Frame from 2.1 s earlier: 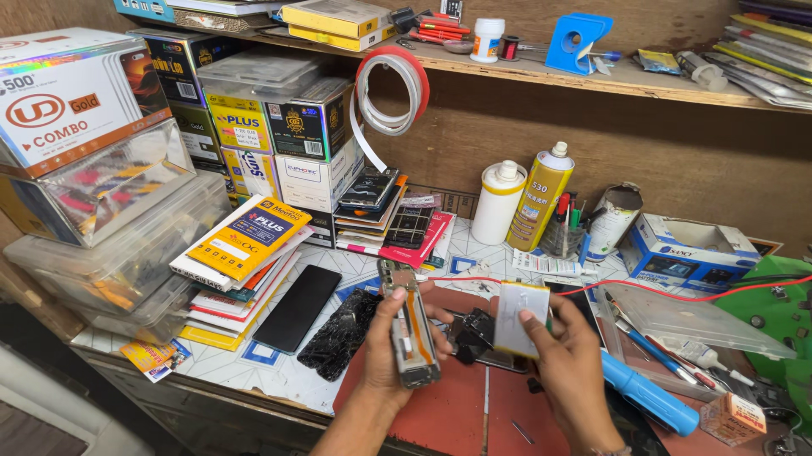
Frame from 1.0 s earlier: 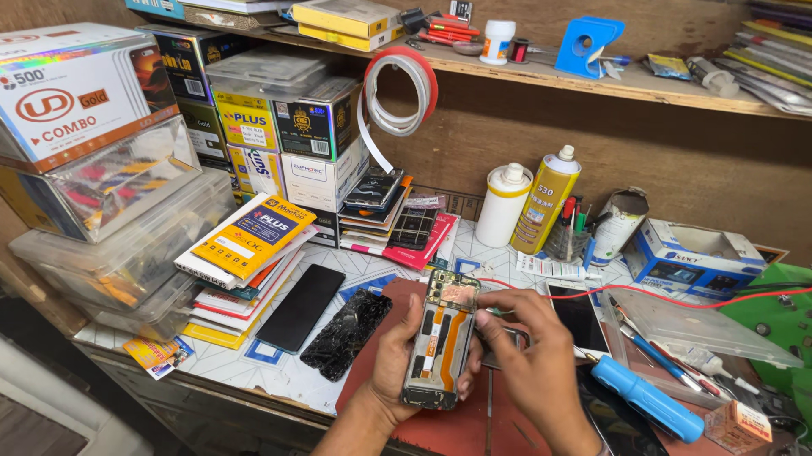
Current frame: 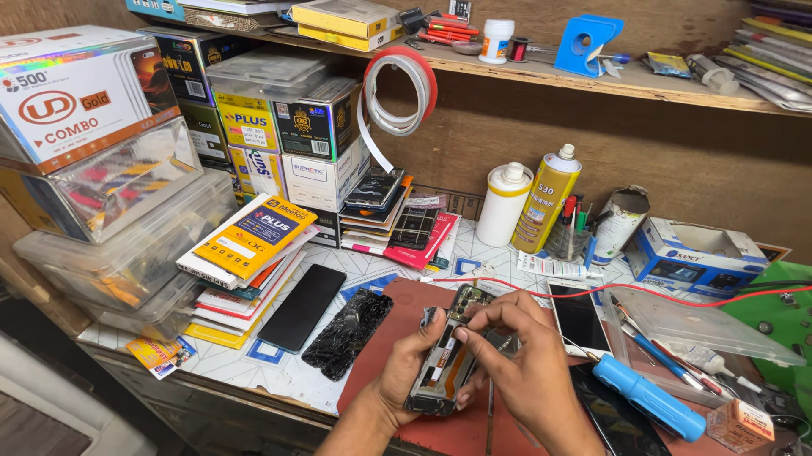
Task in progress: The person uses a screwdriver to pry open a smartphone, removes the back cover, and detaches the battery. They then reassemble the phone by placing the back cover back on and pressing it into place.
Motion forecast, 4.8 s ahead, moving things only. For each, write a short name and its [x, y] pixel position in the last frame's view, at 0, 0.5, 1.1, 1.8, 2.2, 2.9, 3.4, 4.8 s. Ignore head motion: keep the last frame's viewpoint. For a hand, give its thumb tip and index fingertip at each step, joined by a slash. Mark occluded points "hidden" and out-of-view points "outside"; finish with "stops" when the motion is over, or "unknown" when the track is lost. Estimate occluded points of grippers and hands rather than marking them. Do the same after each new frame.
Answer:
smartphone chassis with orange flex cable: [450, 351] [432, 324] [443, 325] [456, 322] [461, 322] [460, 321] [488, 305] [474, 307]
white phone display panel: hidden hidden hidden [452, 325] [450, 321] [434, 325] [414, 321] [348, 314]
left hand: [433, 311]/[480, 320] [401, 284]/[454, 289] [424, 298]/[429, 271] [462, 337]/[422, 271] [461, 337]/[425, 267] [455, 330]/[455, 316] [432, 315]/[429, 293] [379, 296]/[327, 219]
right hand: [463, 335]/[469, 330] [489, 364]/[495, 347] [439, 389]/[459, 361] [470, 379]/[472, 351] [466, 384]/[471, 353] [474, 376]/[480, 351] [541, 338]/[510, 333] [524, 342]/[500, 336]

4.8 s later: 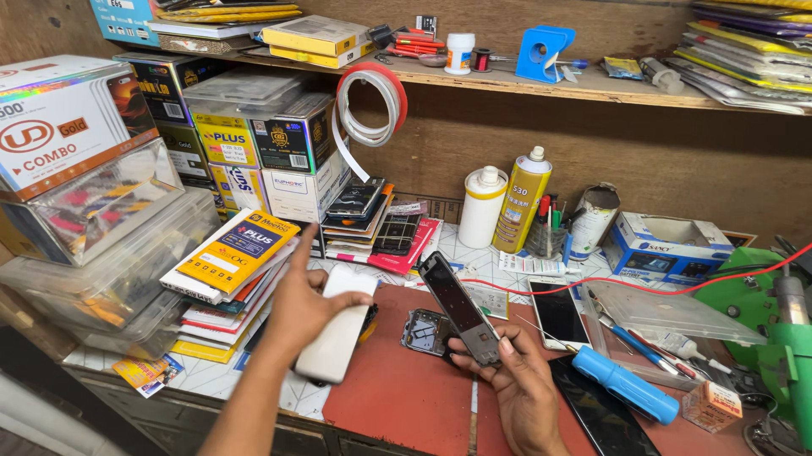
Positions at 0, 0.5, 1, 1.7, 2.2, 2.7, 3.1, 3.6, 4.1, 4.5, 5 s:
smartphone chassis with orange flex cable: [459, 309] [443, 317] [418, 332] [436, 332] [446, 356] [436, 374] [434, 378] stops
white phone display panel: [336, 323] [354, 324] stops
metal tweezers: hidden hidden hidden hidden [526, 340] [543, 329] [519, 363] [533, 398] [527, 413] [529, 417] [511, 417]
left hand: [366, 304]/[312, 231] [438, 340]/[408, 288] [447, 347]/[410, 297] [472, 348]/[431, 298] [453, 364]/[438, 312] [437, 385]/[458, 339] [435, 392]/[463, 343] [427, 405]/[466, 347] stops
right hand: [509, 340]/[486, 335] [491, 353]/[473, 344] [507, 349]/[516, 354] [523, 363]/[537, 368] [523, 353]/[541, 351] [542, 348]/[556, 328] [512, 368]/[517, 367] [510, 394]/[517, 393] [500, 404]/[512, 408] [501, 400]/[516, 408] [496, 404]/[510, 409]

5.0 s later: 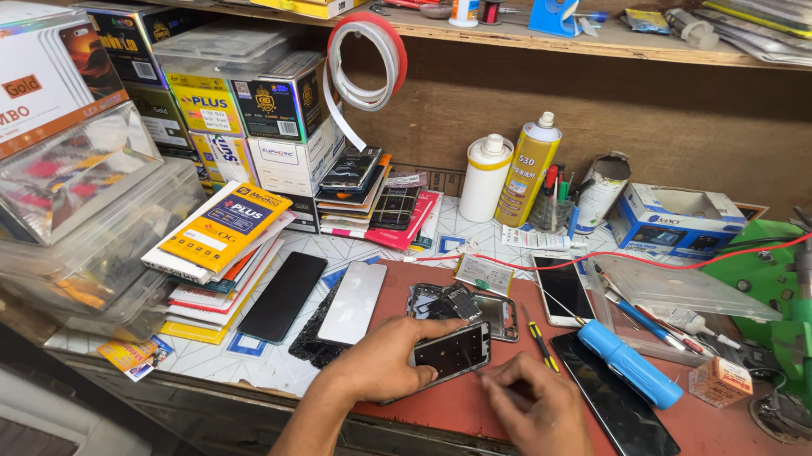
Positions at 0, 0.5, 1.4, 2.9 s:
metal tweezers: [514, 394] [540, 369] [531, 366] [512, 354]
left hand: [432, 378]/[471, 322] [427, 376]/[467, 323] [426, 372]/[469, 324] [424, 363]/[462, 313]
right hand: [496, 379]/[510, 384] [512, 360]/[525, 366] [502, 356]/[517, 366] [482, 347]/[500, 356]

